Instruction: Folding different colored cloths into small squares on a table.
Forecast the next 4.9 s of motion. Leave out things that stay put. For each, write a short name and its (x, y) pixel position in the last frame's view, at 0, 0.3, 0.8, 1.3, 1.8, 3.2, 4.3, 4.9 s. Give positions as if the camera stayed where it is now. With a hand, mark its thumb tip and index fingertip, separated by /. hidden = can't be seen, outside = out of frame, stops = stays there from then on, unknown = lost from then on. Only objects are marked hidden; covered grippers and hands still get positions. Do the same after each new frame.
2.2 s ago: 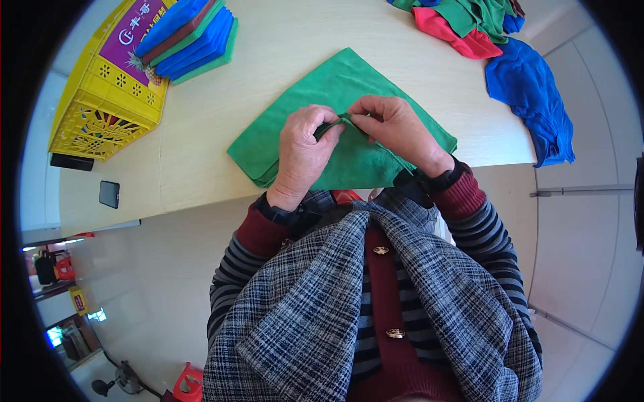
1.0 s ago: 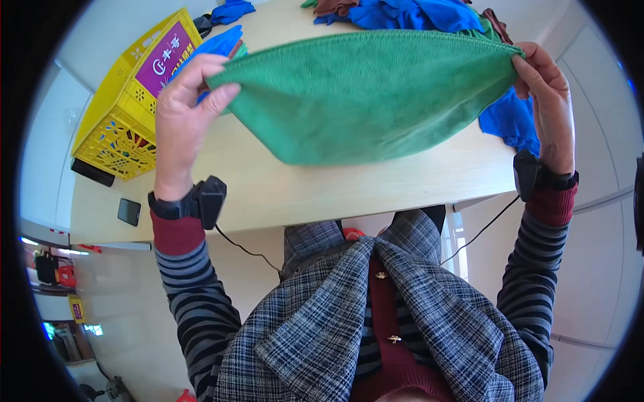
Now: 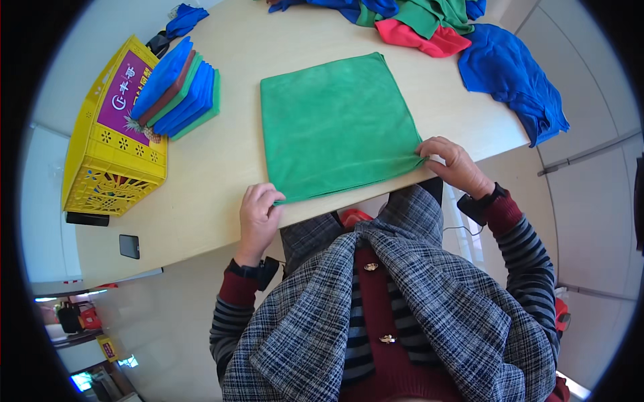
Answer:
left hand: (277, 205)/(278, 198) (276, 221)/(276, 214) (317, 179)/(308, 150) (301, 159)/(290, 130) (307, 136)/(292, 113) (289, 102)/(273, 87) (321, 208)/(312, 171) (292, 217)/(299, 200)
right hand: (430, 161)/(426, 156) (437, 175)/(432, 170) (333, 175)/(334, 144) (402, 128)/(406, 100) (373, 122)/(374, 95) (361, 79)/(372, 61) (378, 175)/(378, 141) (401, 193)/(383, 161)

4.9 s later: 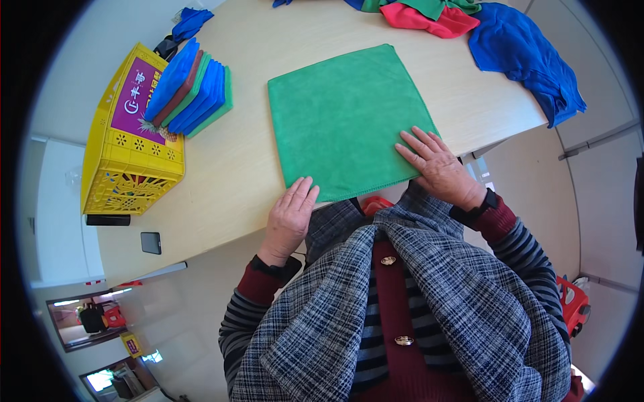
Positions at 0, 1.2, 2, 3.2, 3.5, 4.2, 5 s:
green cloth: (349, 121) (325, 124) (329, 128) (354, 124) (356, 111) stops
left hand: (309, 206)/(315, 188) (317, 213)/(320, 180) (321, 203)/(331, 186) (268, 141)/(263, 139) (286, 99)/(282, 105) (286, 97)/(278, 108) (288, 138)/(278, 126)
right hand: (418, 178)/(398, 144) (374, 172)/(362, 144) (372, 203)/(352, 171) (433, 115)/(428, 112) (409, 79)/(412, 85) (415, 80)/(421, 88) (427, 115)/(435, 97)

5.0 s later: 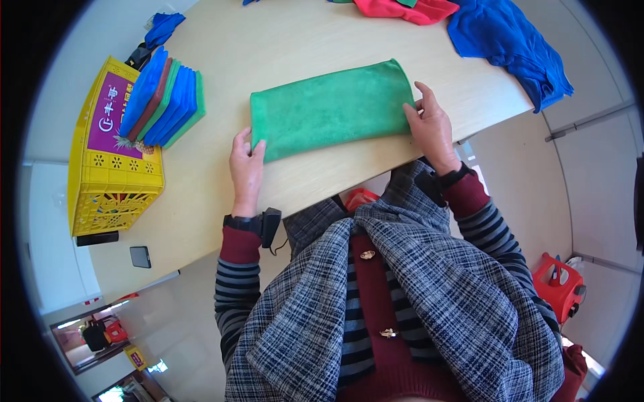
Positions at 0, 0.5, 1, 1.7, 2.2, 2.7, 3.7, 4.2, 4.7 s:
left hand: (263, 141)/(252, 129) (268, 150)/(252, 128) (345, 160)/(334, 131) (299, 169)/(272, 146) (321, 131)/(308, 105) (294, 135)/(276, 112) (294, 126)/(278, 102) (300, 120)/(284, 96) (340, 126)/(326, 96)
right hand: (407, 107)/(414, 87) (416, 112)/(416, 89) (317, 172)/(309, 136) (400, 136)/(397, 106) (324, 130)/(324, 101) unknown

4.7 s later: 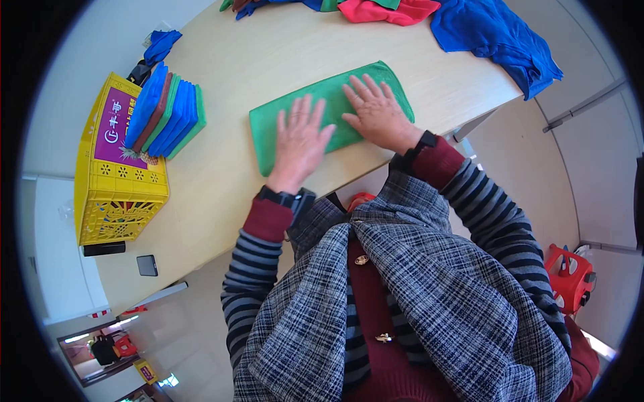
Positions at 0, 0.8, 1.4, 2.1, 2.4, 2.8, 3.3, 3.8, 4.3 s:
green cloth: (330, 116) (330, 116) (331, 114) (314, 122) (326, 117) (327, 114) (332, 116) (339, 116) (332, 122)
left hand: (332, 128)/(317, 101) (270, 151)/(252, 149) (264, 133)/(267, 129) (277, 97)/(278, 97) (336, 93)/(328, 97) (352, 100)/(340, 104) (310, 122)/(302, 111) (329, 139)/(318, 108) (322, 132)/(308, 104)
right hand: (349, 115)/(350, 86) (364, 126)/(367, 94) (325, 155)/(325, 115) (314, 198)/(303, 158) (323, 202)/(314, 168) (323, 200)/(314, 176) (325, 200)/(317, 161) (303, 152)/(302, 128) (335, 108)/(339, 83)

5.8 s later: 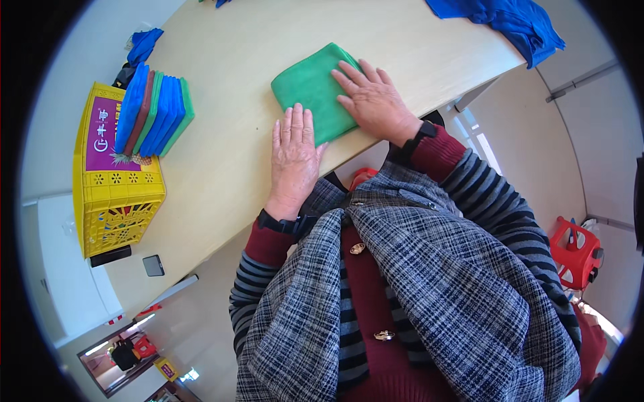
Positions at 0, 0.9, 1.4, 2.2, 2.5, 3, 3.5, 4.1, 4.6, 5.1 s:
green cloth: (324, 94) (324, 108) (323, 107) (322, 110) (323, 116) stops
left hand: (322, 144)/(307, 111) (318, 132)/(290, 106) (306, 134)/(278, 110) (316, 137)/(297, 109) (293, 138)/(289, 110) (187, 356)/(268, 330) outside/(338, 388) unknown
right hand: (341, 99)/(337, 72) (312, 102)/(305, 74) (339, 87)/(338, 57) (334, 105)/(333, 75) (345, 128)/(344, 93) stops

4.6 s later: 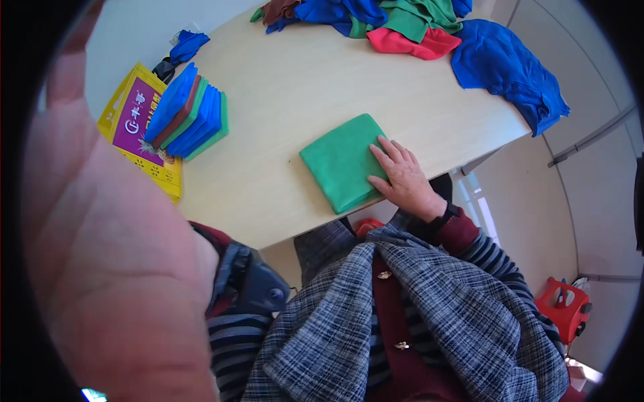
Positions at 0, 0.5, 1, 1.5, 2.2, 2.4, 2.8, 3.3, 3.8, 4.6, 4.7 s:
green cloth: (349, 161) (349, 161) (349, 161) (349, 161) (349, 161) (349, 161) (349, 161) (349, 161) (349, 157) (359, 153) (360, 153)
left hand: (118, 297)/(77, 121) (120, 260)/(58, 137) (173, 255)/(54, 165) (193, 116)/(144, 30) (350, 178)/(328, 145) (349, 183)/(327, 150) (346, 211)/(338, 174) (342, 203)/(333, 168) (336, 185)/(328, 155) (344, 163)/(331, 138) (351, 162)/(338, 135)
right hand: (372, 178)/(374, 146) (372, 171)/(373, 138) (371, 177)/(374, 143) (376, 167)/(375, 136) (346, 155)/(345, 127) (353, 154)/(352, 126) (339, 184)/(333, 155) (365, 158)/(364, 128) (349, 169)/(344, 142) (337, 166)/(342, 134) (340, 167)/(347, 134)

